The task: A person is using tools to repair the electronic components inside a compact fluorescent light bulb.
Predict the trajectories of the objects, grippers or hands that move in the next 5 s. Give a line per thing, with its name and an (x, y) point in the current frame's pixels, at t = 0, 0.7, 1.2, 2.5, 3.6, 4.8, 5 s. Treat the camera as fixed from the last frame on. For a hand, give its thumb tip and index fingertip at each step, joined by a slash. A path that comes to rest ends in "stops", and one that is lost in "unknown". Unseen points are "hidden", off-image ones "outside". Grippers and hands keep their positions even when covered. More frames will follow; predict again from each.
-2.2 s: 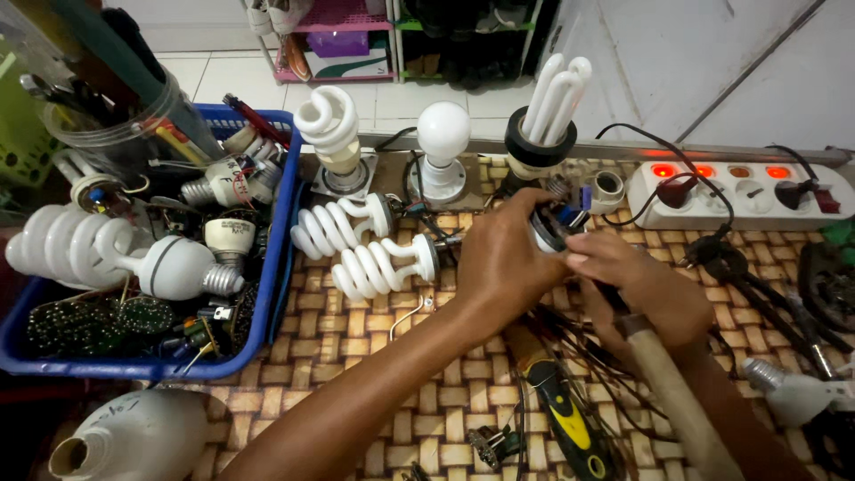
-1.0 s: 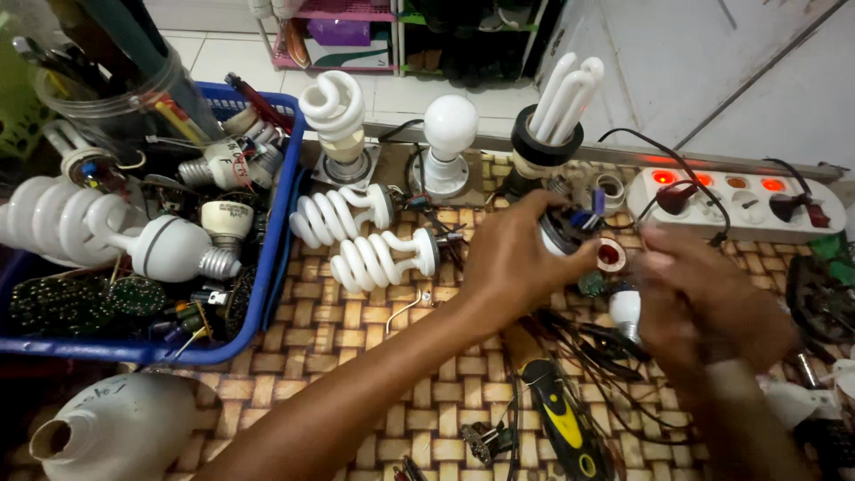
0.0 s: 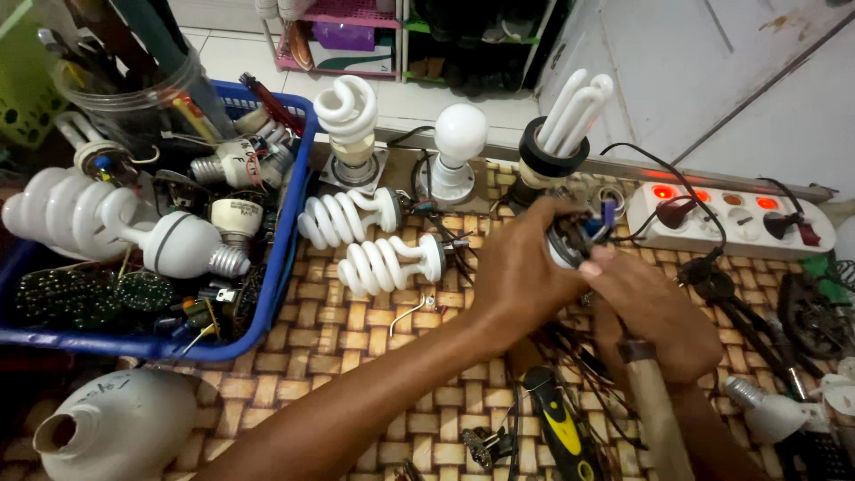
white spiral CFL bulb with open gray base: (565, 246) (556, 237) (554, 236) (559, 244) (588, 280) (594, 299) (579, 269)
wooden-handled metal tool: (643, 371) (710, 364) (727, 309) (653, 350) (700, 353) (683, 403) (693, 383)
small circuit board with blue capacitor: (592, 226) (579, 214) (577, 213) (585, 222) (607, 266) (622, 286) (613, 251)
left hand: (592, 259)/(575, 215) (595, 242)/(569, 196) (595, 239)/(568, 196) (596, 251)/(573, 204) (616, 290)/(600, 251) (634, 310)/(609, 259) (626, 289)/(598, 238)
right hand: (607, 296)/(592, 269) (643, 269)/(640, 261) (688, 258)/(650, 260) (599, 305)/(584, 276) (644, 282)/(640, 261) (634, 334)/(612, 309) (730, 343)/(723, 332)

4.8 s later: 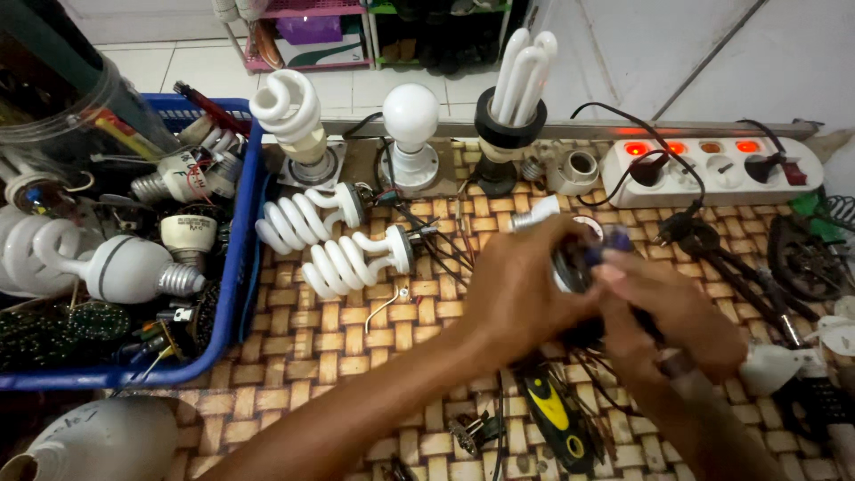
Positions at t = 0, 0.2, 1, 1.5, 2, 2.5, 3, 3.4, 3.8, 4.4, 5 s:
white spiral CFL bulb with open gray base: (568, 270) (551, 241) (573, 252) (553, 229) (522, 210) (523, 221) (539, 238) (538, 235) (517, 224) (542, 258) (551, 265)
wooden-handled metal tool: (676, 365) (683, 344) (721, 224) (598, 212) (594, 208) (635, 289) (624, 233) (629, 228) stops
small circuit board with blue capacitor: (601, 253) (582, 218) (645, 221) (613, 248) (585, 271) (593, 379) stops
dark-handled pliers: (588, 326) (588, 326) (588, 326) (588, 326) (588, 326) (588, 326) (588, 326) (622, 314) (654, 303) (775, 104) (755, 144)
left hand: (609, 276)/(580, 226) (599, 255)/(567, 205) (613, 283)/(589, 216) (600, 252)/(562, 183) (569, 212)/(537, 161) (558, 199)/(540, 158) (562, 223)/(570, 177) (547, 193)/(576, 181) (509, 165)/(549, 177) (547, 236)/(585, 228) (552, 239)/(594, 232)
right hand: (624, 300)/(600, 276) (710, 299)/(702, 288) (656, 232)/(676, 216) (604, 258)/(605, 243) (605, 276)/(607, 249) (653, 357)/(650, 314) (642, 289)/(646, 263) (592, 315)/(577, 309) (690, 296)/(684, 295) (767, 143)/(763, 179) (755, 177)/(741, 222)

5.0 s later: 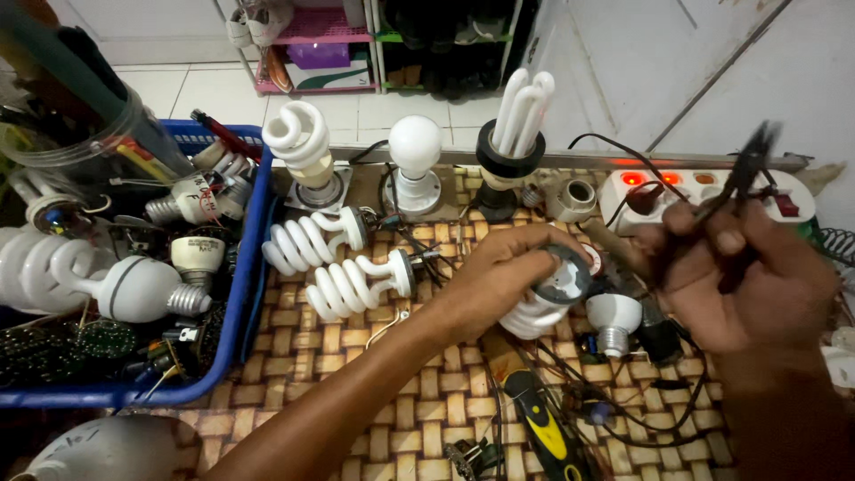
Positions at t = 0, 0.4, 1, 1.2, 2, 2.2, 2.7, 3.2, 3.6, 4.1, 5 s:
white spiral CFL bulb with open gray base: (549, 291) (552, 297) (561, 306) (560, 304) (565, 308) (555, 287) (533, 279) (533, 281) (531, 284) (530, 284) (548, 301)
dark-handled pliers: (741, 180) (629, 235) (631, 248) (652, 223) (614, 236) (655, 226) (606, 253) (614, 252) (607, 254) (608, 256) (618, 261)
left hand: (550, 266)/(590, 260) (561, 271)/(583, 268) (582, 273)/(597, 268) (580, 285)/(601, 280) (583, 273)/(607, 260) (561, 262)/(591, 259) (543, 242)/(564, 252) (548, 246)/(570, 251) (546, 251)/(557, 270) (545, 249)/(552, 267) (560, 269)/(580, 277)
right hand: (742, 212)/(731, 254) (590, 265)/(593, 254) (604, 273)/(607, 267) (637, 250)/(619, 249) (599, 253)/(592, 251) (629, 239)/(622, 235) (594, 273)/(599, 244) (608, 262)/(617, 253) (603, 265)/(611, 257) (603, 267)/(609, 253) (657, 220)/(650, 226)

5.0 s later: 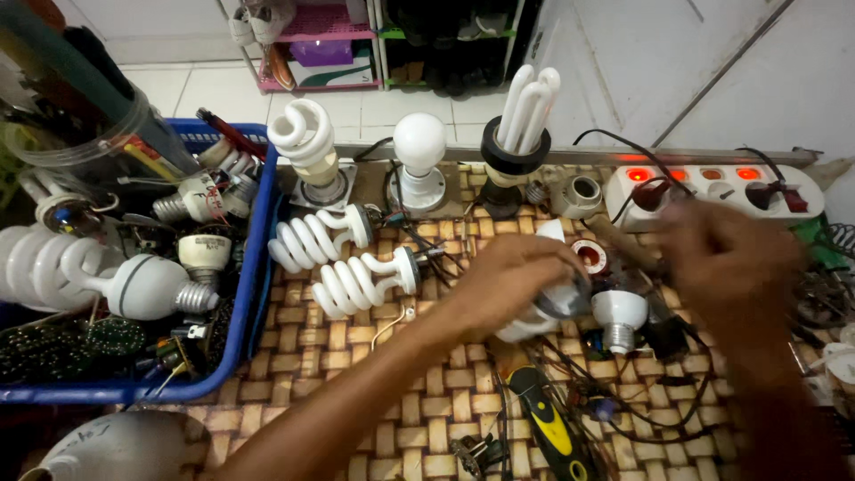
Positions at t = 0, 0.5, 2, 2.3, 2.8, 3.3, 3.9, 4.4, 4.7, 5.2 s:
white spiral CFL bulb with open gray base: (552, 299) (533, 286) (611, 377) (609, 390) (570, 333) (540, 286) (538, 280) (545, 281) stops
dark-handled pliers: (622, 258) (627, 261) (744, 321) (683, 388) (657, 315) (625, 251) (622, 265) (627, 264) (629, 271) (622, 274)
left hand: (564, 267)/(584, 275) (547, 256)/(570, 263) (621, 343)/(641, 357) (626, 356)/(641, 368) (590, 298)/(606, 310) (553, 253)/(573, 259) (550, 246)/(570, 254) (559, 253)/(580, 252) (561, 251)/(579, 252) (560, 260)/(583, 253)
right hand: (661, 218)/(654, 223) (607, 269)/(609, 250) (730, 344)/(702, 353) (671, 392)/(660, 389) (644, 326)/(656, 328) (607, 267)/(619, 248) (609, 275)/(610, 256) (614, 267)/(627, 267) (620, 280)/(631, 279) (614, 285)/(630, 281)

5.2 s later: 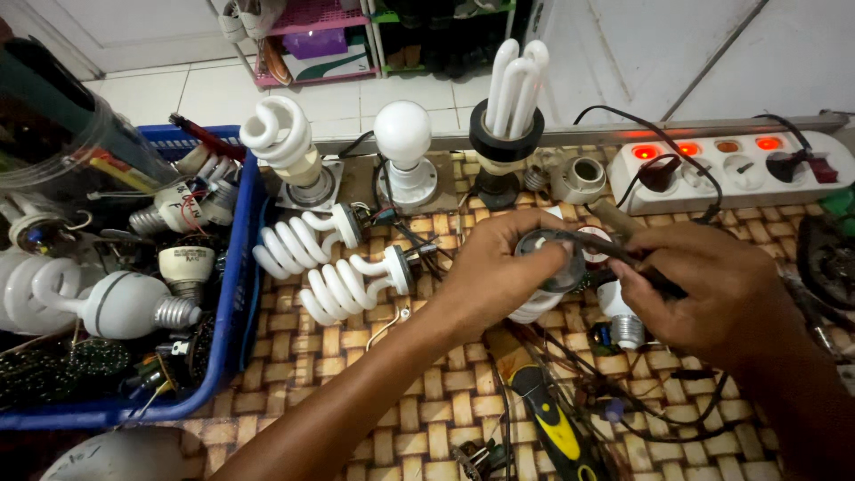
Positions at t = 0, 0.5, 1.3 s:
white spiral CFL bulb with open gray base: (546, 274) (537, 277) (527, 278)
dark-handled pliers: (628, 259) (614, 253) (595, 247)
left hand: (559, 248)/(584, 239) (550, 235)/(553, 242) (544, 225)/(543, 233)
right hand: (619, 271)/(638, 267) (606, 261)/(619, 250) (586, 258)/(593, 243)

